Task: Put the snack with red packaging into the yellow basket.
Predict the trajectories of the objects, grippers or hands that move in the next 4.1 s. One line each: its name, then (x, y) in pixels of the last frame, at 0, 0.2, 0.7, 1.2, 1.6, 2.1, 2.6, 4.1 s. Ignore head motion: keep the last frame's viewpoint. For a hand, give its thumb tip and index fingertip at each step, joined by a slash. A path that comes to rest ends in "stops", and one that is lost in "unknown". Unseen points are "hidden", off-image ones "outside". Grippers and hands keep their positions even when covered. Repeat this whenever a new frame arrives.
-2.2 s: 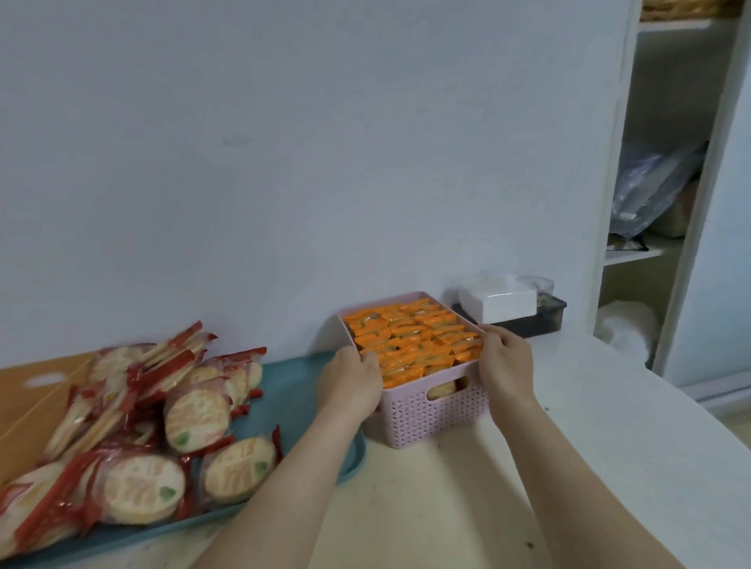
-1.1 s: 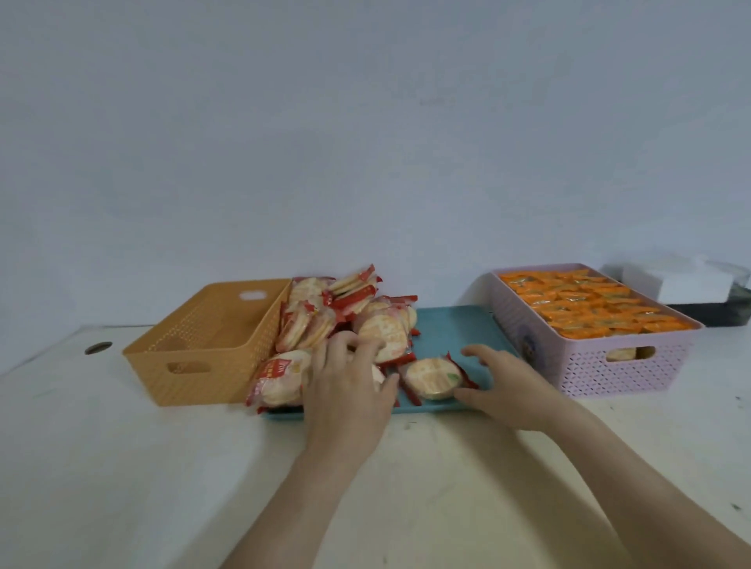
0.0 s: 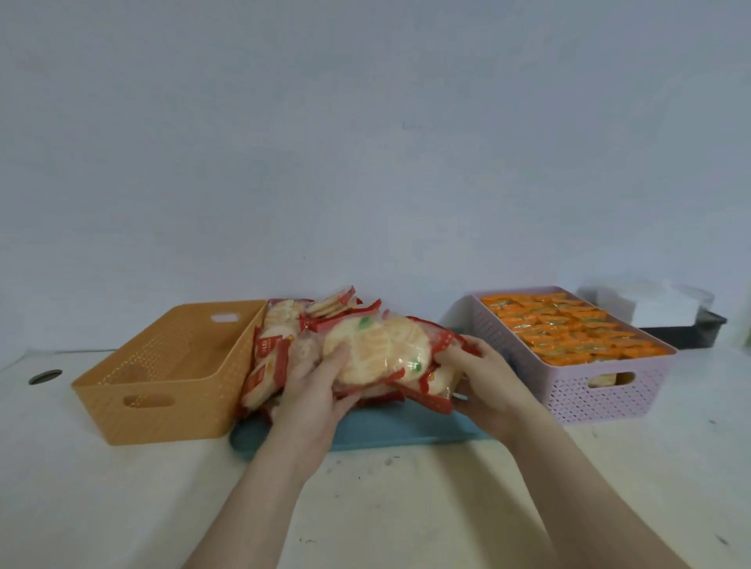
yellow plastic basket: (174, 371) (174, 371) (177, 363) (264, 298) (415, 372) (440, 401) (430, 409) (437, 432)
bunch of red rice cracker packets: (381, 355) (408, 356) (342, 356) (309, 233) (462, 433) (448, 463) (448, 463) (473, 452)
bunch of red rice cracker packets: (272, 371) (272, 371) (272, 371) (272, 371) (272, 371) (272, 371) (282, 371) (431, 381)
left hand: (349, 348)/(350, 331) (399, 344)/(383, 329) (215, 397)/(210, 382) (303, 411)/(333, 410) (501, 466)/(503, 464) (530, 481)/(541, 466) (331, 408)/(299, 336) (449, 473)/(439, 468)
right hand: (430, 353)/(432, 342) (431, 324)/(416, 335) (363, 332)/(341, 338) (367, 219)/(391, 189) (444, 340)/(464, 270) (454, 369)/(438, 340) (347, 481)/(360, 404) (482, 427)/(443, 389)

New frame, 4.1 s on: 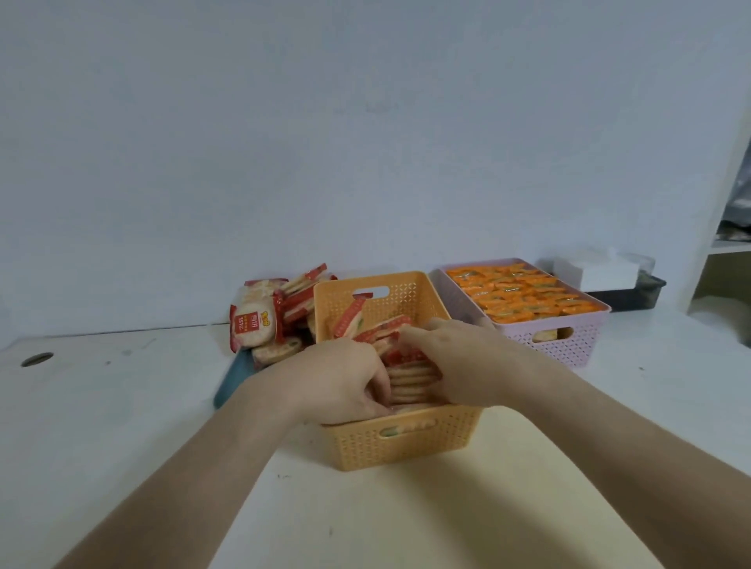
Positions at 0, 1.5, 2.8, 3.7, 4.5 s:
bunch of red rice cracker packets: (406, 382) (401, 385) (393, 401) (394, 411) (394, 411)
bunch of red rice cracker packets: (370, 328) (370, 328) (370, 328) (393, 340) (394, 359)
left hand: (399, 411)/(394, 410) (379, 367)/(388, 328) (374, 395)/(375, 388) (360, 317)/(363, 288) (378, 378)/(390, 355)
right hand: (431, 375)/(399, 346) (419, 357)/(433, 349) (429, 385)/(408, 377) (409, 333)/(398, 314) (410, 331)/(391, 319)

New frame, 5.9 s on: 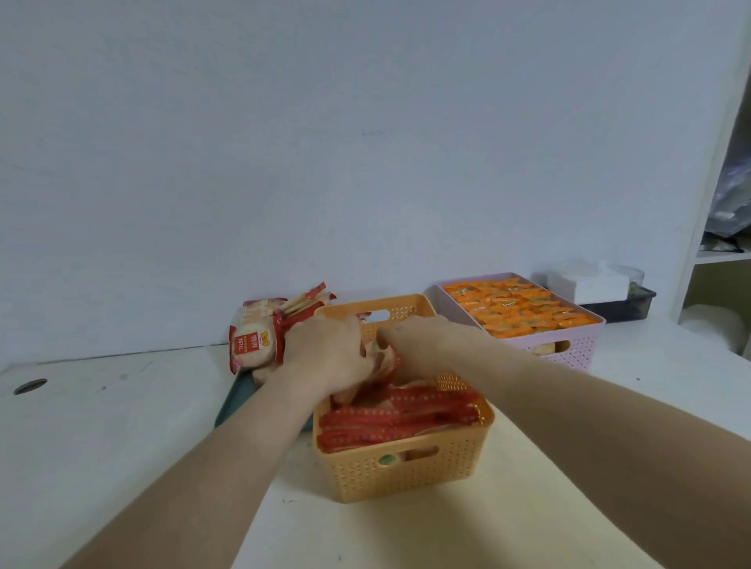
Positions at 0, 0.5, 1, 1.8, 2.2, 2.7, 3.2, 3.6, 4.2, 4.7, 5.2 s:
bunch of red rice cracker packets: (378, 370) (376, 339) (398, 375) (394, 382) (414, 393) stops
bunch of red rice cracker packets: (303, 305) (303, 305) (303, 305) (303, 305) (303, 305) (303, 305) (298, 295) (285, 269) (394, 314) (397, 306) (384, 329)
left hand: (383, 345)/(355, 334) (342, 318)/(344, 298) (358, 358)/(377, 366) (397, 373)/(353, 419) (303, 385)/(295, 360) (283, 379)/(277, 362) (294, 311)/(291, 272) (274, 277)/(273, 241) (379, 361)/(385, 349) (386, 317)/(356, 291) (366, 332)/(358, 318)
right hand: (389, 377)/(380, 348) (400, 293)/(395, 299) (426, 343)/(430, 362) (407, 384)/(404, 389) (372, 334)/(363, 332) (311, 287)/(320, 278) (305, 279)/(305, 291) (302, 267)/(304, 249) (398, 303)/(413, 266) (390, 309)/(409, 280) (407, 296)/(417, 276)

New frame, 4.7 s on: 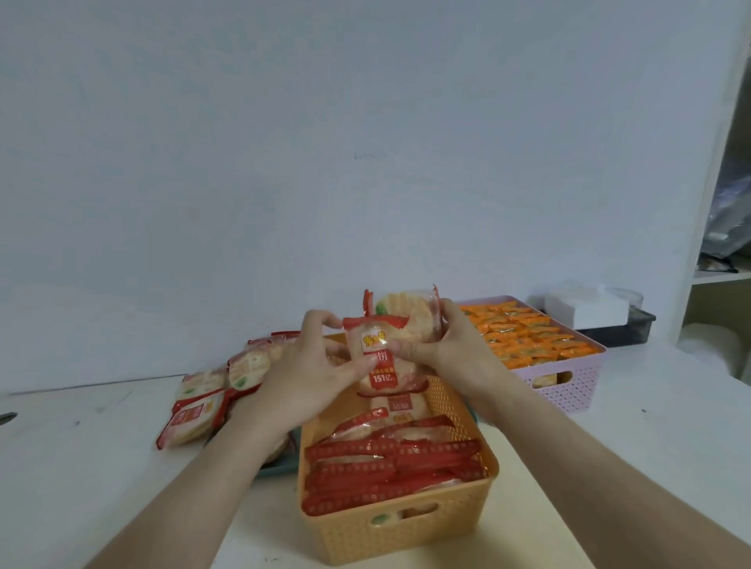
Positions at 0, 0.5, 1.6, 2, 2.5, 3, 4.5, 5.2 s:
bunch of red rice cracker packets: (392, 340) (378, 364) (367, 403) (364, 404) (353, 396) (362, 419) hidden hidden
red rice cracker packet: (277, 448) (277, 448) hidden hidden hidden hidden (242, 429) (201, 334)
red rice cracker packet: hidden hidden hidden hidden hidden hidden (254, 437) (263, 399)
left hand: (380, 352)/(348, 323) (359, 368)/(350, 352) (369, 403)/(369, 388) (358, 385)/(354, 393) (348, 373)/(340, 347) (367, 389)/(351, 393) (237, 439)/(261, 403) (184, 324)/(189, 323)
right hand: (384, 345)/(404, 311) (402, 329)/(413, 306) (378, 368)/(361, 384) (397, 413)/(376, 388) (358, 364)/(340, 360) (393, 433)/(388, 426) (233, 469)/(251, 439) (247, 378)/(236, 356)

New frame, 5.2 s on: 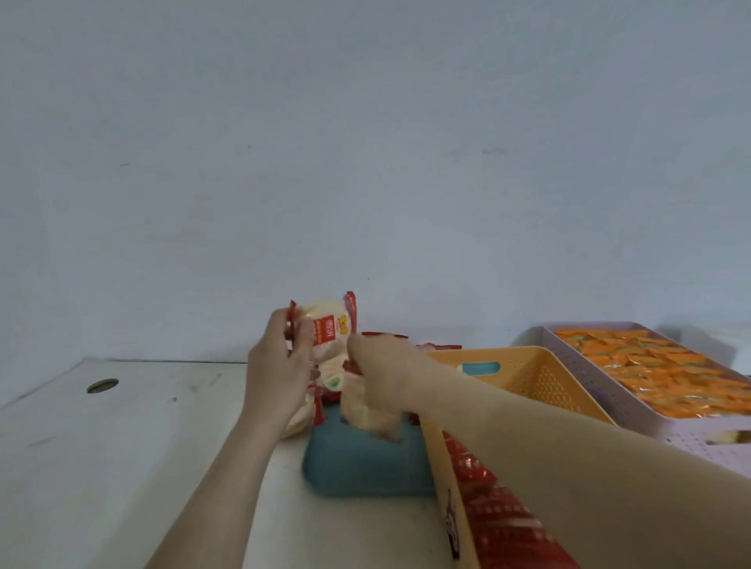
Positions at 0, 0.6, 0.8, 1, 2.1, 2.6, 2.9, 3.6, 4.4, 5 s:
red rice cracker packet: (323, 326) (492, 326) (535, 345) (530, 375) (505, 458) (505, 464) (501, 474) hidden hidden hidden
red rice cracker packet: (371, 405) (572, 409) (590, 417) (597, 429) (568, 469) (573, 481) (574, 488) hidden hidden hidden
bunch of red rice cracker packets: (358, 358) (358, 358) (358, 358) (358, 358) (358, 358) (358, 358) (358, 358) (365, 357) (358, 314) (501, 381)
left hand: (309, 314)/(309, 313) (470, 306)/(469, 276) (532, 332)/(537, 307) (528, 358)/(551, 343) (549, 445)/(505, 441) (538, 417)/(491, 453) (544, 439)/(490, 461) (357, 354)/(329, 342) (358, 329)/(341, 300) (506, 397)/(485, 341)
right hand: (368, 381)/(353, 355) (561, 385)/(546, 371) (581, 383)/(550, 365) (579, 399)/(555, 375) (552, 453)/(549, 439) (567, 449)/(543, 446) (560, 466)/(552, 468) (388, 325)/(398, 328) (392, 303)/(388, 289) (540, 376)/(526, 361)

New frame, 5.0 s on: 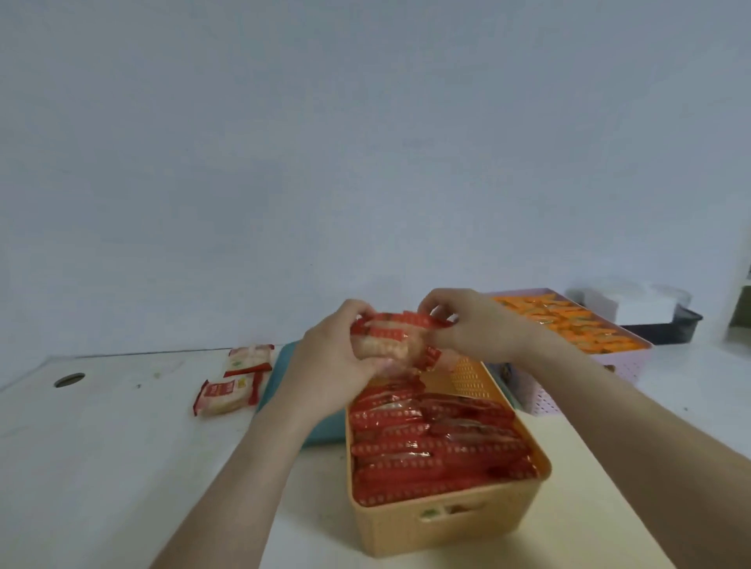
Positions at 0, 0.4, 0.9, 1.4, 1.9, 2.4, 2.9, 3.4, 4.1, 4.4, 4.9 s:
bunch of red rice cracker packets: (397, 343) (407, 367) (429, 354) (450, 359) (436, 375) (413, 402) (413, 396) (422, 389) stops
bunch of red rice cracker packets: (363, 328) (363, 328) (363, 328) (363, 328) (363, 328) (363, 328) (363, 328) (363, 328) (364, 317) (353, 282) (394, 301)
left hand: (395, 353)/(379, 311) (402, 370)/(403, 336) (410, 369)/(381, 406) (460, 363)/(439, 335) (403, 378)/(420, 380) (405, 363)/(404, 373) (418, 363)/(387, 397) (323, 320)/(324, 312) (368, 353)/(356, 310) (351, 318)/(340, 259) (387, 336)/(373, 280)
right hand: (426, 335)/(417, 325) (413, 379)/(420, 375) (437, 336)/(444, 323) (449, 349)/(437, 314) (443, 366)/(432, 357) (414, 371)/(433, 391) (426, 362)/(443, 393) (421, 277)/(423, 283) (381, 334)/(380, 317) (364, 301)/(354, 259) (400, 317)/(403, 273)

